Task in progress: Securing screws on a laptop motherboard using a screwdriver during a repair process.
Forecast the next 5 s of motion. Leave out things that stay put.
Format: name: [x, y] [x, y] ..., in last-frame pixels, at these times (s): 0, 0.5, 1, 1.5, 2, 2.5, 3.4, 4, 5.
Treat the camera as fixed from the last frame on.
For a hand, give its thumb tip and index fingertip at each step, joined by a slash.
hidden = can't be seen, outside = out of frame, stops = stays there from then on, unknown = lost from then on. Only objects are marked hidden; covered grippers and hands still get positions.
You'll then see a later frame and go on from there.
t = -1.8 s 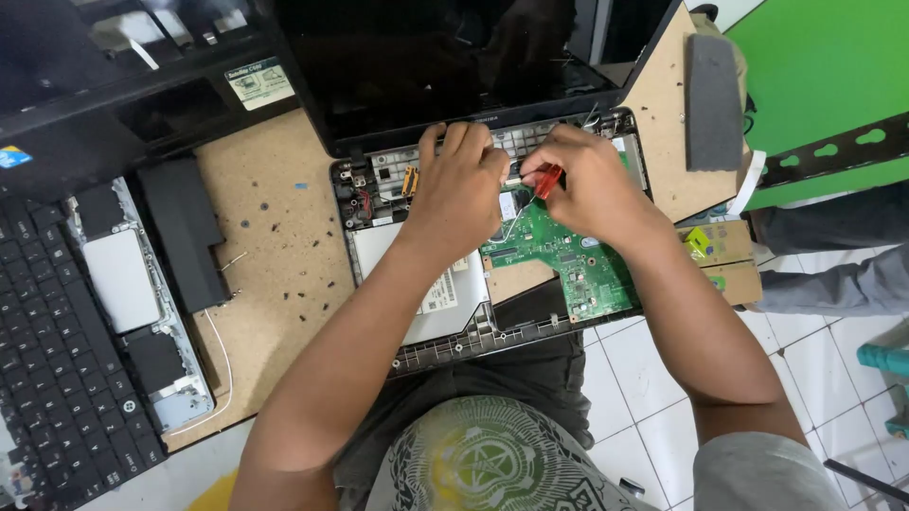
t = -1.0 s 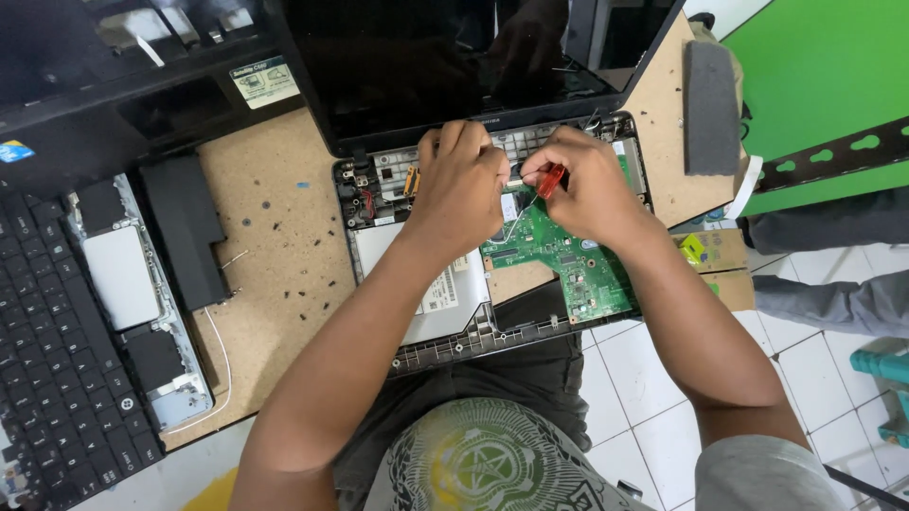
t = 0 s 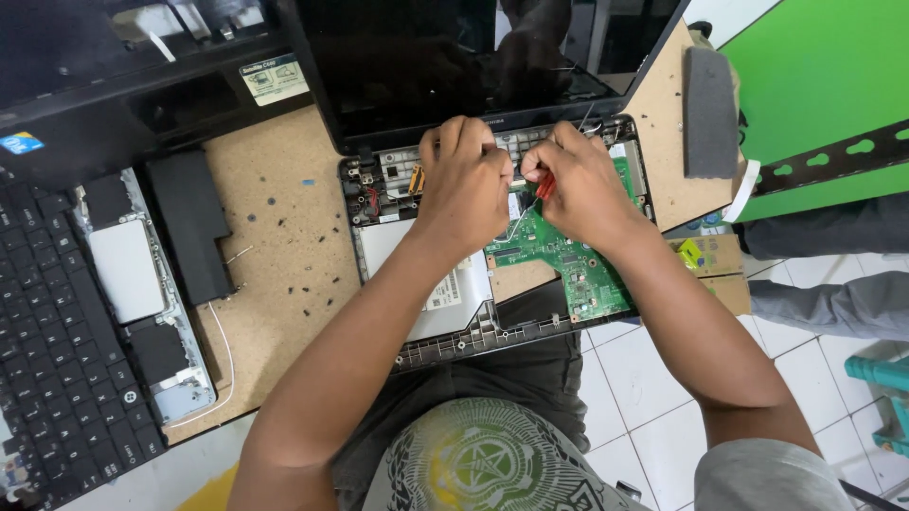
red-handled screwdriver: [548, 182] [547, 183] [548, 182] [548, 177] [547, 177] [550, 176] [547, 176] [542, 180] [649, 144]
left hand: [504, 180]/[493, 193] [506, 180]/[496, 190] [504, 181]/[494, 192] [506, 182]/[495, 190] [501, 179]/[495, 193] [499, 180]/[492, 191] [504, 178]/[495, 193] [504, 178]/[495, 192] [501, 153]/[510, 161]
right hand: [547, 179]/[533, 179] [546, 182]/[534, 178] [544, 178]/[534, 181] [531, 184]/[533, 179] [526, 183]/[530, 182] [532, 188]/[535, 183] [530, 181]/[528, 182] [537, 186]/[526, 185] [604, 139]/[611, 137]

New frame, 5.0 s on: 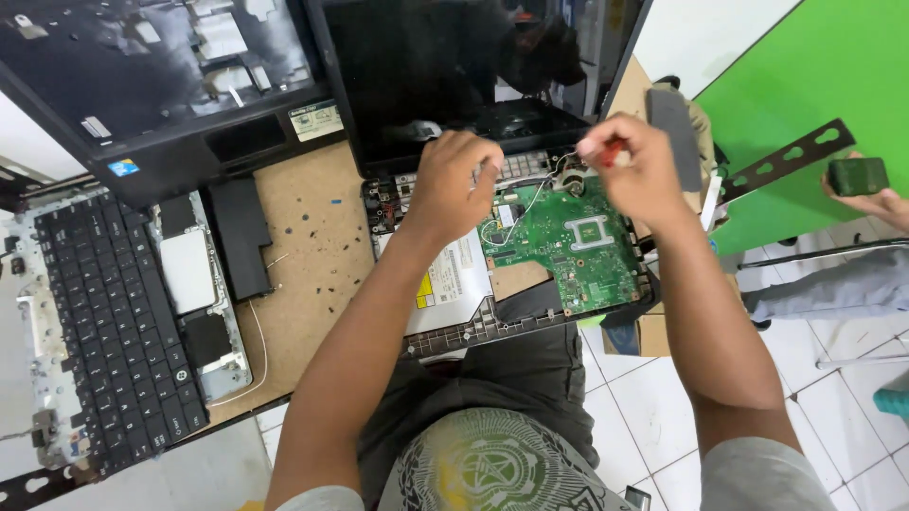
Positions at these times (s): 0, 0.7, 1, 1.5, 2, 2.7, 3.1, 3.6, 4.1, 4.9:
red-handled screwdriver: [609, 150] [633, 218] [640, 214] [644, 200] [619, 212] [460, 195] [456, 191] [609, 196] [611, 236] [451, 175]
copper-wrapped cable connector: [424, 193] [424, 193] [424, 193] [424, 193] [424, 193] [424, 193] [418, 193] [406, 200] [406, 200] [402, 190]
left hand: [492, 162]/[499, 168] [388, 189]/[382, 170] [400, 190]/[381, 159] [393, 187]/[385, 175] [379, 192]/[387, 193] [358, 194]/[369, 188] [357, 196]/[366, 191] [307, 188]/[321, 170] [342, 283]/[347, 273] [334, 291]/[333, 280]
right hand: [574, 150]/[578, 147] [612, 204]/[613, 198] [613, 200]/[620, 191] [610, 196]/[617, 185] [588, 196]/[591, 191] [446, 208]/[441, 192] [445, 208]/[430, 186] [606, 176]/[569, 171] [604, 215]/[574, 226] [428, 189]/[438, 182]

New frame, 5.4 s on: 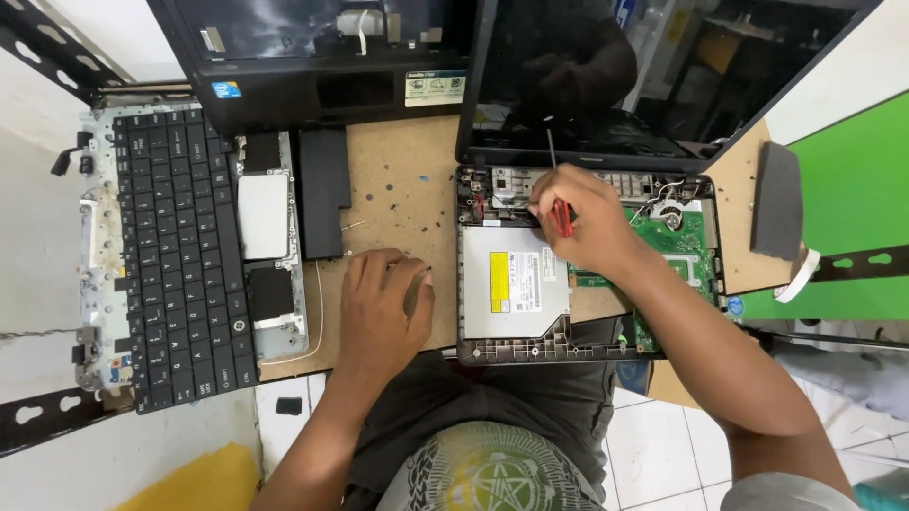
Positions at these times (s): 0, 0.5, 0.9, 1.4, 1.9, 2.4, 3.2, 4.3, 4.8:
red-handled screwdriver: [560, 204] [557, 223] [552, 213] [544, 212] [552, 211] [586, 195] [730, 273] [729, 304] [792, 323]
copper-wrapped cable connector: [528, 207] [514, 211] stops
left hand: [424, 275]/[427, 270] [426, 277]/[427, 272] [429, 278]/[428, 271] [427, 279]/[428, 271] [429, 277]/[428, 272] [425, 276]/[426, 271] [406, 280]/[416, 268] [425, 285]/[427, 283] [417, 285]/[430, 286]
right hand: [535, 207]/[542, 218] [541, 224]/[537, 234] [537, 213]/[530, 219] [529, 210]/[521, 217] [526, 221]/[525, 218] [549, 193]/[543, 185] [704, 250]/[711, 245] [705, 285]/[714, 276] [782, 297]/[778, 287]

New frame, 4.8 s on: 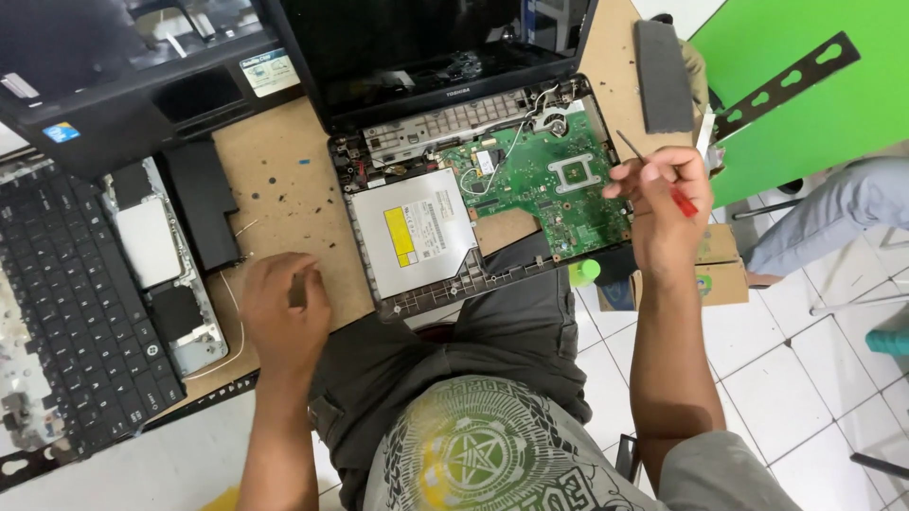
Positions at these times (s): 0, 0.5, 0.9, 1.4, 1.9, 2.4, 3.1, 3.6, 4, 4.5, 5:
red-handled screwdriver: [670, 189] [524, 248] [503, 256] [500, 255] [505, 263] [496, 264] [498, 272] [499, 270] [515, 253] [511, 238] [513, 237]
tiny black screw: hidden hidden [437, 237] [431, 248] [437, 261] [422, 260] [431, 275] [435, 279] [444, 264] [442, 249] [444, 246]
left hand: [308, 263]/[316, 260] [421, 228]/[406, 218] [434, 234]/[416, 225] [429, 245]/[417, 232] [430, 265]/[424, 250] [422, 255]/[415, 243] [432, 283]/[433, 261] [437, 285]/[436, 269] [443, 268]/[432, 253] [444, 255]/[428, 241] [444, 254]/[429, 235]
right hand: [653, 167]/[651, 159] [491, 239]/[498, 221] [472, 261]/[479, 244] [467, 259]/[468, 244] [467, 271]/[467, 263] [458, 278]/[457, 273] [460, 286]/[461, 275] [461, 286]/[461, 272] [480, 266]/[489, 248] [478, 250]/[490, 235] [484, 247]/[495, 233]

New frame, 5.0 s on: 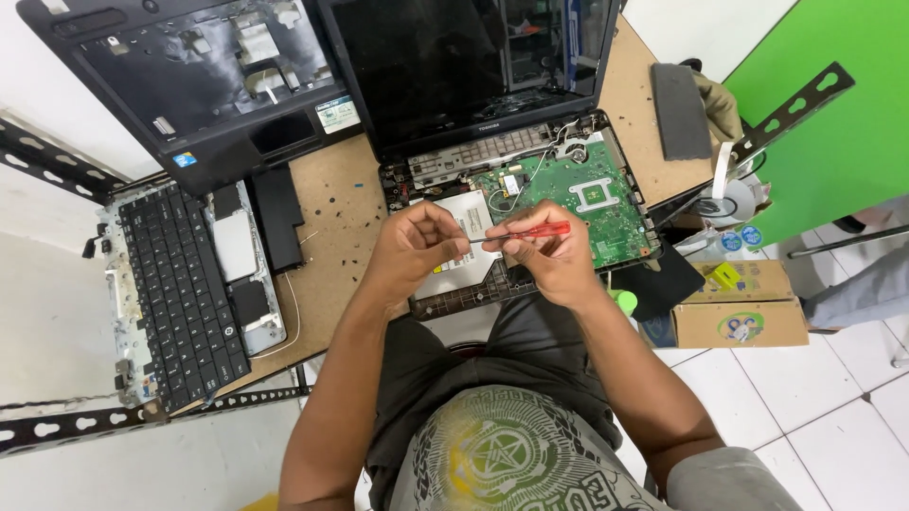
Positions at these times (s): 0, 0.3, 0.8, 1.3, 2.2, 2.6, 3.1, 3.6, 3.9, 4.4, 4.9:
red-handled screwdriver: [530, 233] [529, 231] [537, 221] [623, 181] [616, 193] [620, 192] [618, 189] [612, 189] [612, 188] [620, 186] [629, 185]
left hand: [470, 248]/[458, 232] [468, 247]/[456, 231] [459, 227]/[453, 211] [584, 289]/[578, 245] [581, 278]/[585, 246] [581, 278]/[586, 245] [584, 280]/[585, 245] [583, 279]/[584, 244] [585, 278]/[584, 244] [571, 226]/[575, 206] [575, 223]/[578, 213]
right hand: [504, 241]/[514, 230] [503, 243]/[511, 229] [512, 230]/[520, 218] [600, 191]/[611, 176] [593, 206]/[605, 192] [597, 202]/[610, 189] [592, 199]/[606, 184] [587, 201]/[601, 186] [589, 199]/[602, 185] [593, 194]/[608, 182] [600, 195]/[616, 182]

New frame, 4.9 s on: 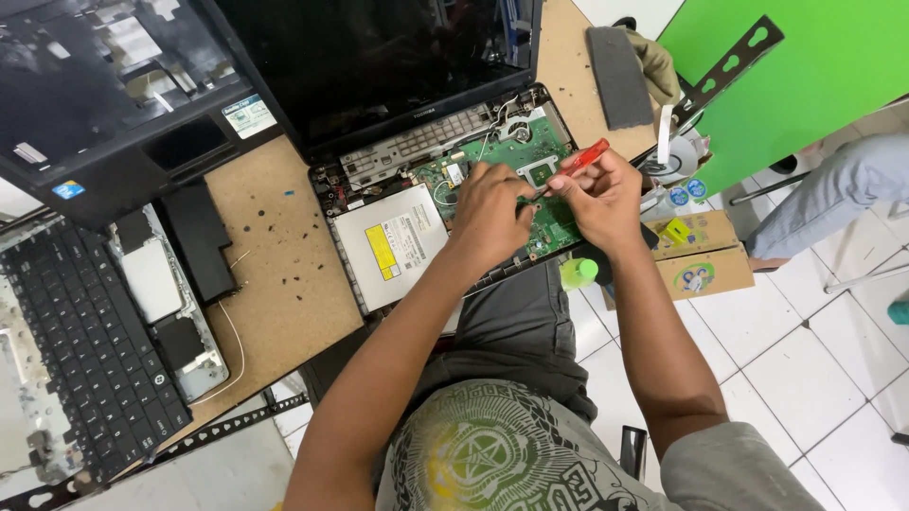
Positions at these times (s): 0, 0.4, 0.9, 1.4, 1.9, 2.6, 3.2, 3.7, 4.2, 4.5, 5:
red-handled screwdriver: [578, 163] [579, 163] [585, 161] [580, 167] [574, 174] [597, 167] [593, 166] [595, 168] [588, 170] [589, 173] [516, 244]
left hand: [528, 209]/[530, 198] [533, 208]/[529, 202] [528, 206]/[527, 207] [505, 211]/[504, 238] [509, 217]/[508, 226] [284, 257]/[284, 262] [274, 269]/[285, 261] [285, 263]/[294, 270] [296, 261]/[297, 258] [286, 249]/[288, 250] [439, 280]/[429, 266]
right hand: [550, 177]/[564, 161] [552, 177]/[565, 160] [556, 172]/[570, 158] [555, 179]/[566, 169] [545, 184]/[555, 171] [572, 169]/[582, 163] [569, 169]/[576, 165] [570, 170]/[579, 166] [565, 172]/[573, 167] [564, 174]/[572, 169] [496, 255]/[500, 241]

